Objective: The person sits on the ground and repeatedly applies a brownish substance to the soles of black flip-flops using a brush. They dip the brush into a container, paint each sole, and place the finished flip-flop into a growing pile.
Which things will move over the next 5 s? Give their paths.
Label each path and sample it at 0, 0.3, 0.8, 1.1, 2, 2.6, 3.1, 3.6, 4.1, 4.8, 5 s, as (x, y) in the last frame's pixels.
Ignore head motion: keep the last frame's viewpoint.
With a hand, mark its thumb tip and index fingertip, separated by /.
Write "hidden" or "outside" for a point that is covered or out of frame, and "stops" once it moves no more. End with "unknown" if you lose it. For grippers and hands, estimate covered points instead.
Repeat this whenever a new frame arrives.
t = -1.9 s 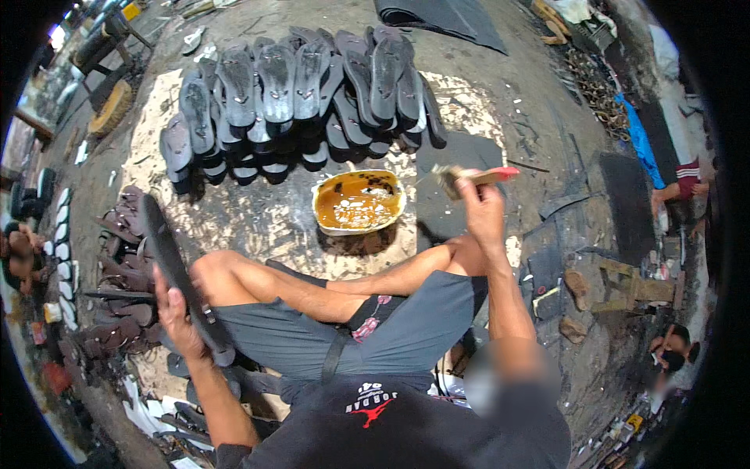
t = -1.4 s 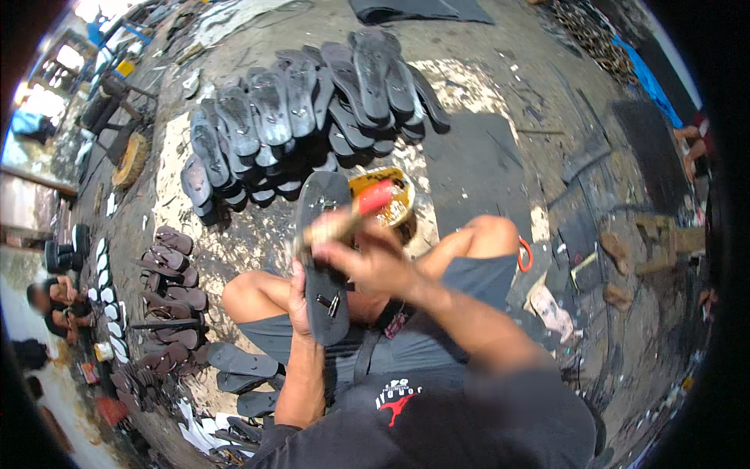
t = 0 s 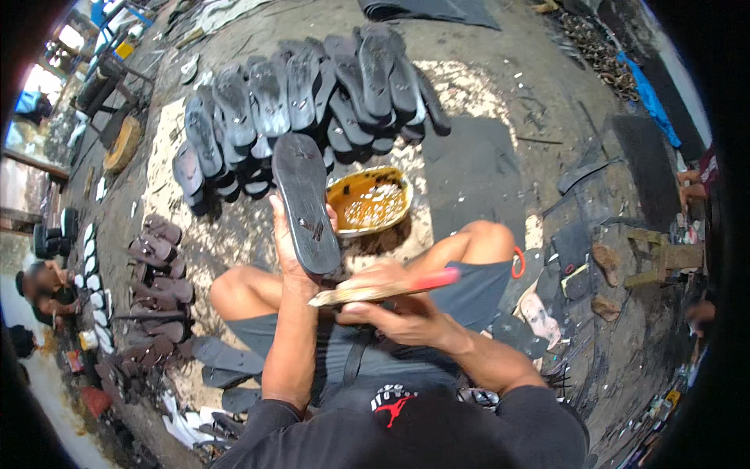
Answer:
red-tipped wooden brush: (384, 287) (520, 240) (455, 164) (394, 158) (426, 134) (361, 162) (329, 265) (301, 204) (448, 215) (437, 146) (390, 165)
black-soled flip-flop: (306, 204) (333, 82) (337, 75) stops
black-soled flip-flop: (229, 355) (229, 355) (229, 355) (222, 342) (266, 249) (302, 254) (260, 226) (301, 232) (236, 101) (242, 95) (244, 93)
black-soled flip-flop: (225, 376) (225, 376) (225, 376) (225, 376) (225, 376) (225, 376) (225, 376) (225, 376) (225, 376) (232, 360) (195, 339)
left hand: (273, 198)/(305, 184) (300, 108)/(327, 102) (179, 370)/(181, 371) (245, 350)/(238, 362) (239, 268)/(251, 240) (257, 271)/(290, 244) (224, 239)/(251, 207) (261, 232)/(282, 204) (215, 134)/(236, 122) (239, 360)/(253, 376) (220, 359)/(209, 362)
right hand: (355, 295)/(353, 281) (485, 247)/(496, 224) (441, 165)/(441, 153) (377, 172)/(376, 159) (399, 132)/(393, 133) (332, 180)/(330, 170) (304, 299)/(300, 282) (288, 236)/(296, 214) (416, 232)/(421, 214) (423, 146)/(413, 139) (379, 180)/(379, 171)

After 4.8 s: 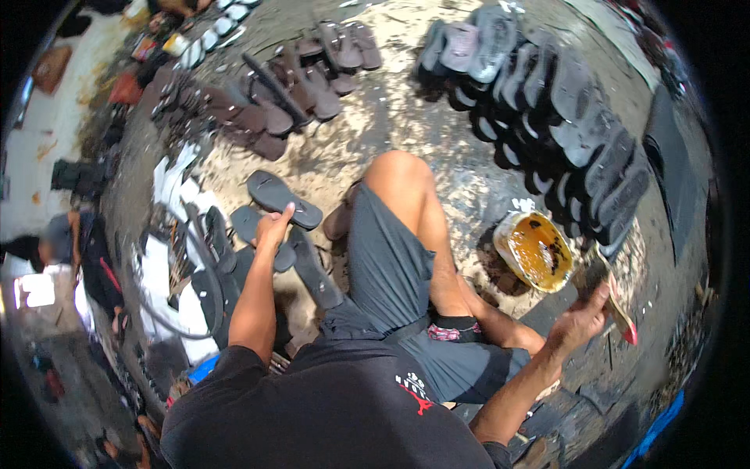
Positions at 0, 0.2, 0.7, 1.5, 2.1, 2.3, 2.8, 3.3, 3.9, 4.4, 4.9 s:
red-tipped wooden brush: (609, 299) (573, 258) (570, 287) (629, 254) (537, 286) (521, 310) (528, 304) (594, 340) (615, 286) (615, 315) (613, 296)
black-soled flip-flop: (284, 199) (281, 154) (401, 179) (498, 244) (520, 188) (518, 187) (489, 113) (493, 55) stops
black-soled flip-flop: hidden hidden hidden hidden hidden hidden hidden hidden (215, 242) (215, 242) (247, 193)
left hand: (288, 205)/(279, 226) (281, 191)/(266, 181) (376, 221)/(395, 182) (470, 234)/(500, 211) (496, 177)/(527, 168) (507, 169)/(524, 153) (469, 86)/(503, 102) (461, 53)/(468, 64) (226, 254)/(203, 262) (196, 224)/(195, 228) (262, 174)/(235, 165)
right hand: (608, 290)/(605, 273) (559, 257)/(562, 249) (575, 297)/(580, 294) (615, 245)/(613, 237) (509, 286)/(523, 271) (491, 303)/(515, 290) (504, 300)/(507, 289) (589, 331)/(591, 321) (609, 276)/(606, 271) (611, 312)/(605, 306) (611, 295)/(613, 281)

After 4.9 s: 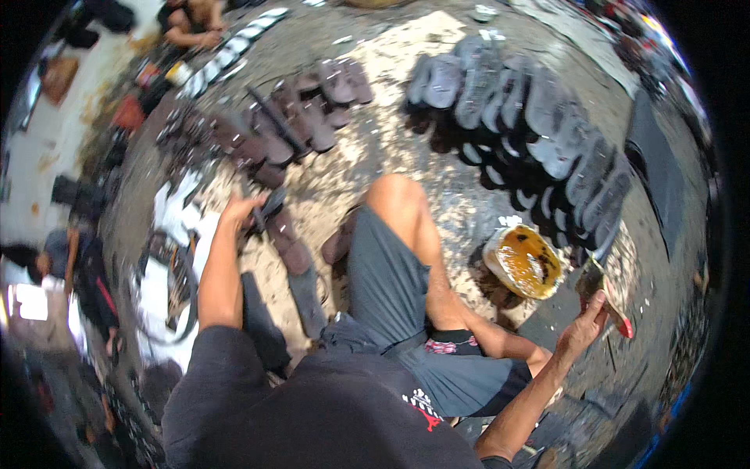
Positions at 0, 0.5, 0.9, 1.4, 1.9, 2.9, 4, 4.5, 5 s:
red-tipped wooden brush: (606, 298) (534, 252) (616, 328) (530, 295) (609, 270) (492, 295) (594, 393) (584, 296) (530, 249)
black-soled flip-flop: (260, 206) (474, 245) (520, 246) (533, 271) (530, 290) (502, 215) (588, 111) stops
left hand: (265, 200)/(238, 191) (330, 249)/(326, 233) (367, 241)/(370, 198) (469, 229)/(491, 213) (444, 236)/(476, 243) (474, 190)/(499, 204) (502, 141)/(508, 123) (341, 258)/(341, 237) (348, 239)/(343, 227)
right hand: (604, 296)/(605, 284) (530, 261)/(535, 255) (610, 323)/(617, 320) (509, 286)/(524, 274) (596, 259)/(596, 247) (467, 302)/(478, 286) (592, 376)/(593, 371) (574, 284)/(572, 273) (523, 257)/(530, 250)

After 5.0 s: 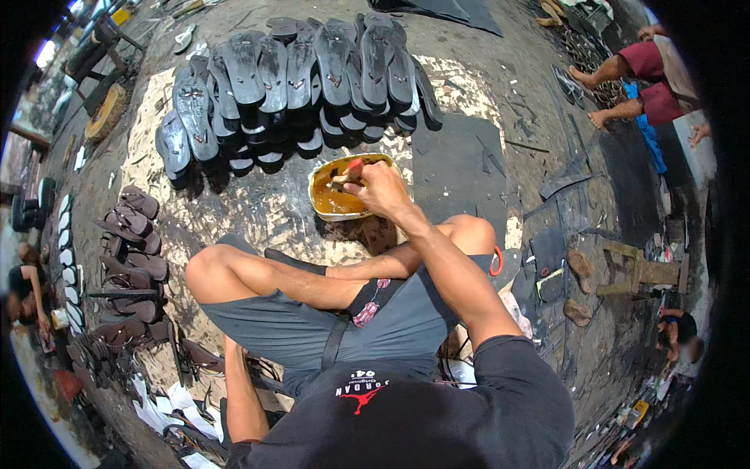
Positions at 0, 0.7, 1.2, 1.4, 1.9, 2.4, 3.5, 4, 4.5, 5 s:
red-tipped wooden brush: (348, 175) (480, 140) (415, 123) (298, 163) (372, 150) (333, 236) (513, 215) (436, 162) (368, 164) (424, 173)
black-soled flip-flop: hidden (201, 289) (199, 247) (265, 227) (286, 224) (268, 185) (363, 67) stops
black-soled flip-flop: hidden hidden hidden hidden hidden hidden hidden hidden (178, 282) (209, 288)
left hand: (245, 310)/(236, 306) (199, 307)/(184, 298) (170, 265)/(175, 233) (224, 244)/(242, 207) (240, 244)/(246, 207) (225, 196)/(241, 162) (309, 97)/(323, 98) (254, 306)/(240, 295) (195, 307)/(163, 289) (226, 322)/(196, 289)
right hand: (348, 187)/(350, 175) (464, 141)/(464, 130) (394, 120)/(391, 118) (274, 178)/(273, 154) (339, 164)/(336, 143) (304, 266)/(302, 240) (486, 215)/(490, 198) (410, 167)/(406, 159) (360, 177)/(364, 166) (429, 181)/(428, 168)

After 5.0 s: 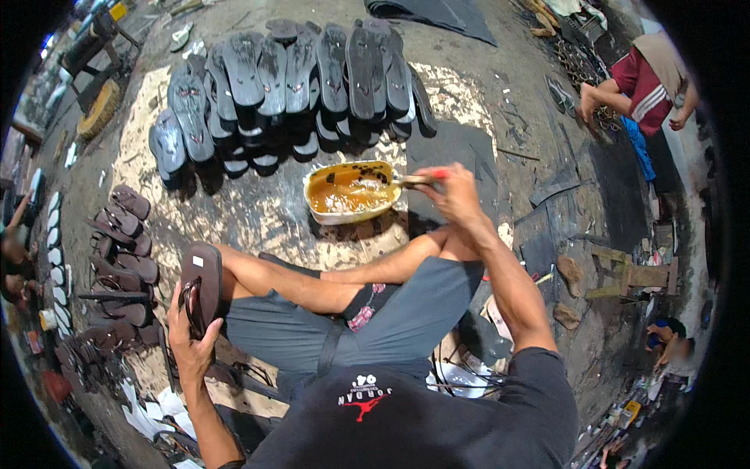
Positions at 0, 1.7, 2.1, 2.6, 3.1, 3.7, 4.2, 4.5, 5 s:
red-tipped wooden brush: (418, 179) (304, 149) (423, 252) (486, 199) (449, 162) (379, 154) (389, 132) (361, 152) (350, 124)
black-soled flip-flop: (200, 290) (303, 232) (319, 170) (335, 58) stops
black-soled flip-flop: hidden hidden hidden hidden (98, 251) (187, 300) (281, 226) (299, 236) (282, 235)
left hand: (217, 325)/(188, 291) (261, 209)/(282, 181) (287, 152)/(314, 143) (210, 139)/(221, 131) (119, 237)/(100, 244) (208, 335)/(185, 309) (238, 236)/(250, 201) (260, 241)/(271, 206) (245, 237)/(258, 202)
right hand: (423, 187)/(423, 175) (291, 207)/(301, 186) (384, 275)/(384, 255) (471, 200)/(469, 191) (445, 169)/(446, 160) (365, 169)/(365, 155) (361, 142)/(357, 135) (325, 178)/(326, 157) (329, 149)/(332, 133)

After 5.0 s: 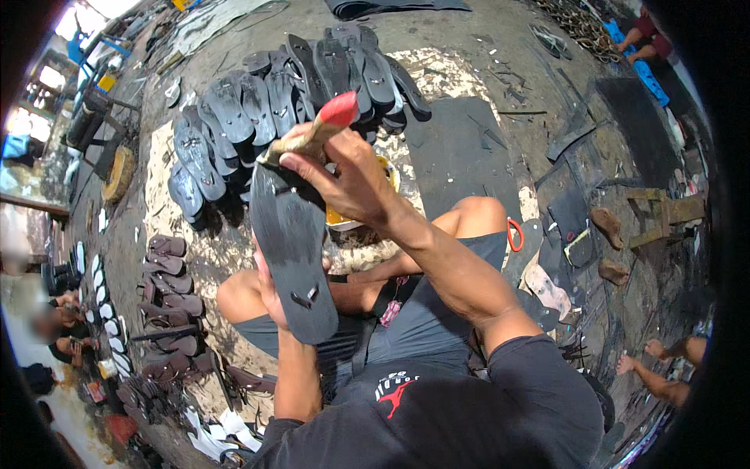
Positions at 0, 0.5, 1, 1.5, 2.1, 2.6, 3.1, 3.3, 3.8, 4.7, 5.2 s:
red-tipped wooden brush: (309, 135) (303, 259) (316, 236) (476, 177) (411, 139) (363, 177) (442, 143) (457, 112) (292, 238) (312, 290) (362, 238)
black-soled flip-flop: (293, 249) (269, 203) (288, 197) (277, 76) stops
black-soled flip-flop: (221, 380) (221, 380) (221, 380) (221, 376) (222, 373) (192, 335) (209, 295) (210, 287) (256, 238) (229, 205) (286, 186)
left hand: (257, 257)/(264, 225) (229, 211)/(237, 188) (264, 215)/(291, 191) (236, 165)/(248, 156) (244, 387)/(226, 391) (199, 354)/(200, 343) (241, 326)/(210, 330) (235, 311)/(213, 301) (236, 258)/(245, 224) (204, 224)/(207, 195) (253, 190)/(276, 170)
right hand: (296, 163)/(298, 148) (302, 289)/(296, 271) (309, 258)/(303, 236) (438, 188)/(442, 171) (394, 150)/(394, 141) (364, 188)/(361, 179) (439, 152)/(438, 141) (438, 117)/(435, 108) (274, 251)/(267, 230) (303, 307)/(292, 289) (342, 257)/(338, 236)

